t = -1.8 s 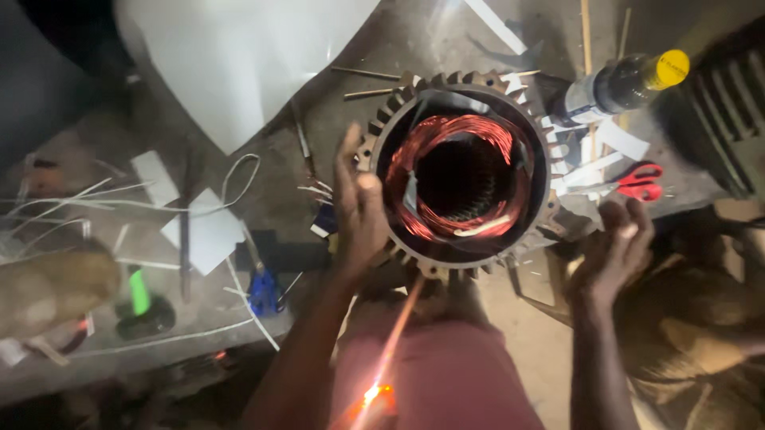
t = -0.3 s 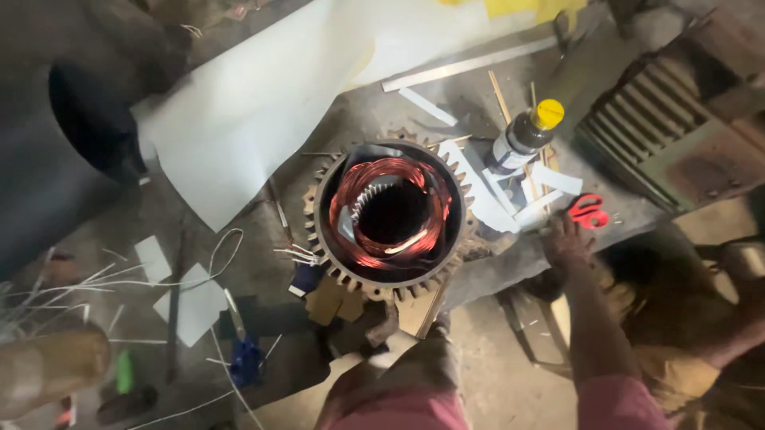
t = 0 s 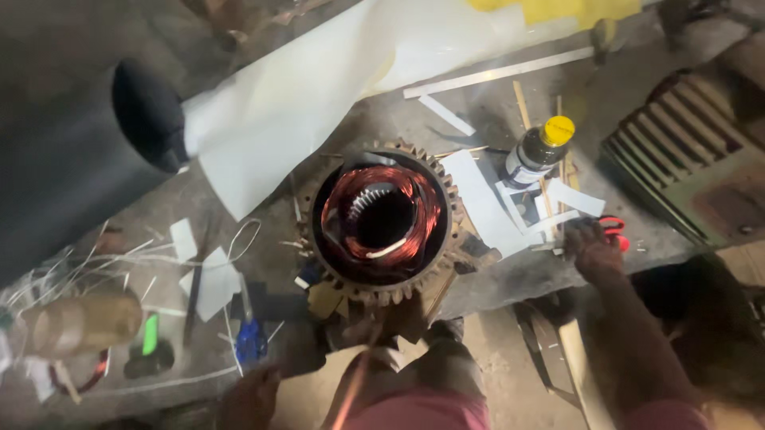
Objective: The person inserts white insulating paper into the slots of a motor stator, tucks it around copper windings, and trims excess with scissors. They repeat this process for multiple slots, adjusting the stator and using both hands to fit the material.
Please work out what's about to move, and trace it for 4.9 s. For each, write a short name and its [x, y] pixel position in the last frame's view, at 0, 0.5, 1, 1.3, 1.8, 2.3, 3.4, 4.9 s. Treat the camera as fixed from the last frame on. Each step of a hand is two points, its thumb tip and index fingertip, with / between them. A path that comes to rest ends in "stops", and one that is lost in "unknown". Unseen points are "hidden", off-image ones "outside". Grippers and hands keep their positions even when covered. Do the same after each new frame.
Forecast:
motor stator with copper windings: [380, 222] [377, 220] [387, 224] [392, 232] [388, 242] [387, 246] [391, 244] [394, 239]
red-handled scissors: [605, 234] [587, 247] [578, 267] [576, 276] [519, 328] [488, 308] [477, 285] [506, 247]
left hand: [278, 367]/[275, 360] [369, 174]/[391, 161] [395, 170]/[407, 168] [397, 171]/[410, 167] [410, 227]/[419, 189] [375, 221]/[405, 197] [382, 214]/[403, 192] [372, 190]/[370, 178]
right hand: [563, 237]/[562, 212] [589, 241]/[609, 215] [571, 260]/[591, 244] [554, 275]/[582, 261] [502, 357]/[533, 314] [502, 334]/[500, 294] [486, 308]/[487, 264] [519, 253]/[503, 242]

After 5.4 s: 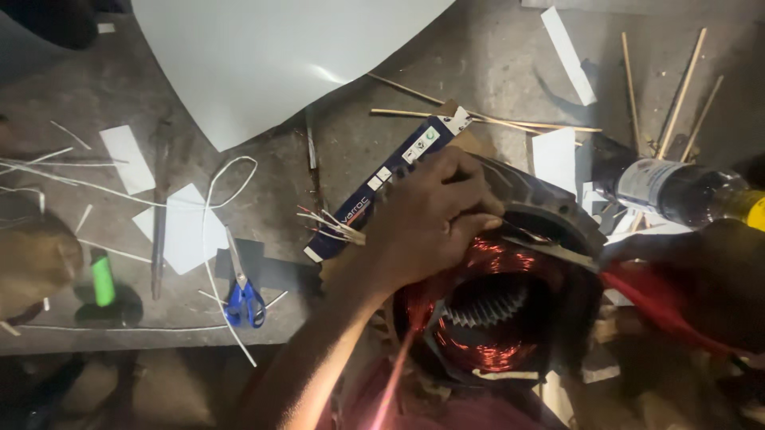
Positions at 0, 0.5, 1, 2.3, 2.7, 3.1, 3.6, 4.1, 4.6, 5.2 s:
motor stator with copper windings: [484, 284] [493, 282] [489, 278] [491, 274] [500, 270] [500, 269] [502, 274] [498, 282] [489, 282] [478, 283]
red-handled scissors: [602, 270] [619, 291] [588, 262] [583, 240] [586, 231] [610, 223] [671, 255] [697, 276] [688, 305] [616, 283]
left hand: [497, 221]/[493, 208] [506, 313]/[469, 240] [471, 285]/[465, 241] [471, 283]/[450, 227] [478, 277]/[455, 232] [470, 209]/[489, 199] [481, 229]/[476, 226] [451, 252]/[450, 247] [486, 251]/[490, 178] [466, 250]/[466, 233]
right hand: [612, 320]/[599, 281] [619, 332]/[608, 302] [605, 287]/[593, 272] [598, 303]/[578, 250] [653, 264]/[574, 223] [605, 251]/[578, 227] [649, 297]/[627, 263] [651, 306]/[631, 267] [630, 311]/[617, 269] [601, 302]/[591, 261]

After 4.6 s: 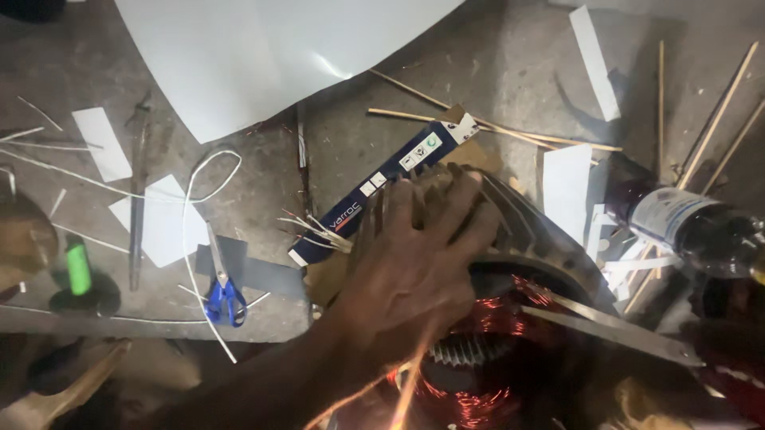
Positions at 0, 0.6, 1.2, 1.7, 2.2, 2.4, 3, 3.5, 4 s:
motor stator with copper windings: [480, 308] [469, 308] [485, 308] [493, 308] [490, 304] [490, 304] [497, 267] [486, 234] [480, 247]
red-handled scissors: [696, 362] [618, 325] [619, 315] [615, 284] [745, 303] [728, 278] [566, 428] [582, 346] [546, 283]
left hand: [478, 288]/[491, 206] [456, 285]/[458, 266] [480, 273]/[466, 255] [485, 263]/[492, 250] [207, 300]/[217, 272] [268, 358]/[261, 322] [420, 374]/[443, 372] [441, 329]/[450, 340] [411, 338]/[431, 341]
right hand: [631, 358]/[622, 309] [600, 344]/[594, 296] [620, 348]/[610, 296] [624, 331]/[613, 274] [639, 356]/[634, 296] [641, 368]/[637, 306] outside [603, 393]/[596, 347] [620, 353]/[601, 303]

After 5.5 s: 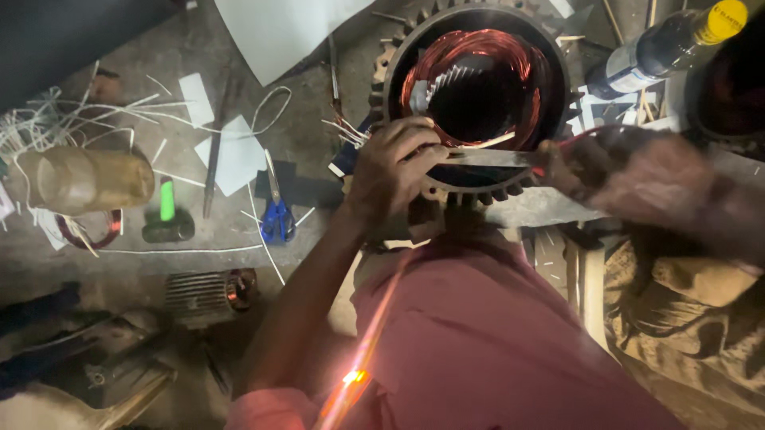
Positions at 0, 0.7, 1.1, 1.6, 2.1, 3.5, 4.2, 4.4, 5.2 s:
motor stator with copper windings: [473, 98] [476, 97] [496, 97] [511, 99] [497, 102] [484, 96] [500, 101] [503, 105] [502, 125]
red-handled scissors: [538, 160] [497, 184] [500, 200] [480, 216] [455, 217] [433, 191] [449, 175] [442, 170] [500, 142]
left hand: [431, 162]/[443, 148] [411, 137]/[432, 126] [438, 98]/[449, 103] [452, 97]/[462, 103] [449, 89]/[462, 104] [444, 90]/[454, 101] [461, 76]/[479, 95] [462, 79]/[480, 97] [484, 97]/[501, 100]
right hand: [603, 125]/[555, 143] [516, 221]/[506, 172] [498, 229]/[512, 198] [480, 230]/[494, 224] [450, 227]/[465, 224] [411, 216]/[449, 207] [441, 199]/[464, 181] [438, 190]/[444, 190] [469, 152]/[511, 186]

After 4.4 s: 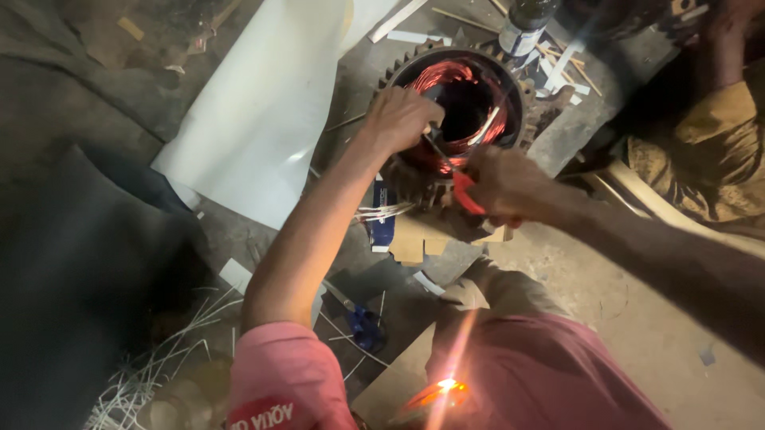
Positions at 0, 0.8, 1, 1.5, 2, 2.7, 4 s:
motor stator with copper windings: [454, 117] [464, 128] [464, 129] [460, 120] [422, 179] [445, 135] [458, 151]
red-handled scissors: [457, 176] [479, 127] [474, 132] [567, 171] [595, 230] [546, 201] [507, 226]
left hand: [415, 122]/[436, 123] [438, 120]/[451, 114] [447, 111]/[455, 110] [454, 116]/[451, 115] [426, 177]/[429, 178] [393, 177]/[396, 154] [432, 180]/[422, 184]
right hand: [466, 189]/[469, 189] [465, 149]/[511, 148] [453, 160]/[489, 158] [596, 180]/[590, 175] [615, 255]/[601, 230] [584, 222]/[555, 184] [531, 249]/[515, 218]

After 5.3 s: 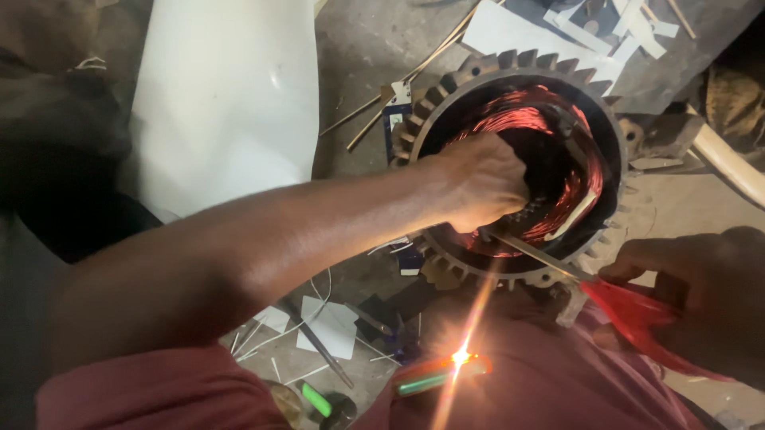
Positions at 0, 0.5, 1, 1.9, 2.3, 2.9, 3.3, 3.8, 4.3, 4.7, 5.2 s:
motor stator with copper windings: [516, 170] [515, 170] [516, 171] [505, 170] [505, 170] [506, 168] [501, 154] [500, 150] [488, 140] [493, 152] [490, 172]
red-handled scissors: [591, 284] [564, 273] [558, 276] [652, 291] [668, 231] [694, 147] [676, 69] [649, 166] [724, 37] [682, 43] [437, 1]
left hand: [474, 204]/[474, 203] [495, 207]/[496, 207] [508, 206]/[496, 210] [453, 179]/[459, 176] [443, 236]/[480, 193] [477, 257]/[444, 225] [418, 191]/[388, 168] [545, 157]/[540, 131] [388, 116]/[358, 78] [383, 158]/[376, 126] [443, 264]/[411, 260]
right hand: [586, 333]/[601, 279] [577, 320]/[588, 287] [568, 327]/[580, 284] [662, 325]/[667, 278] [647, 280]/[659, 229] [651, 194]/[692, 129] [638, 114]/[690, 39] [623, 208]/[665, 145] [661, 62]/[742, 16] [698, 40]/[702, 18] [433, 25]/outside

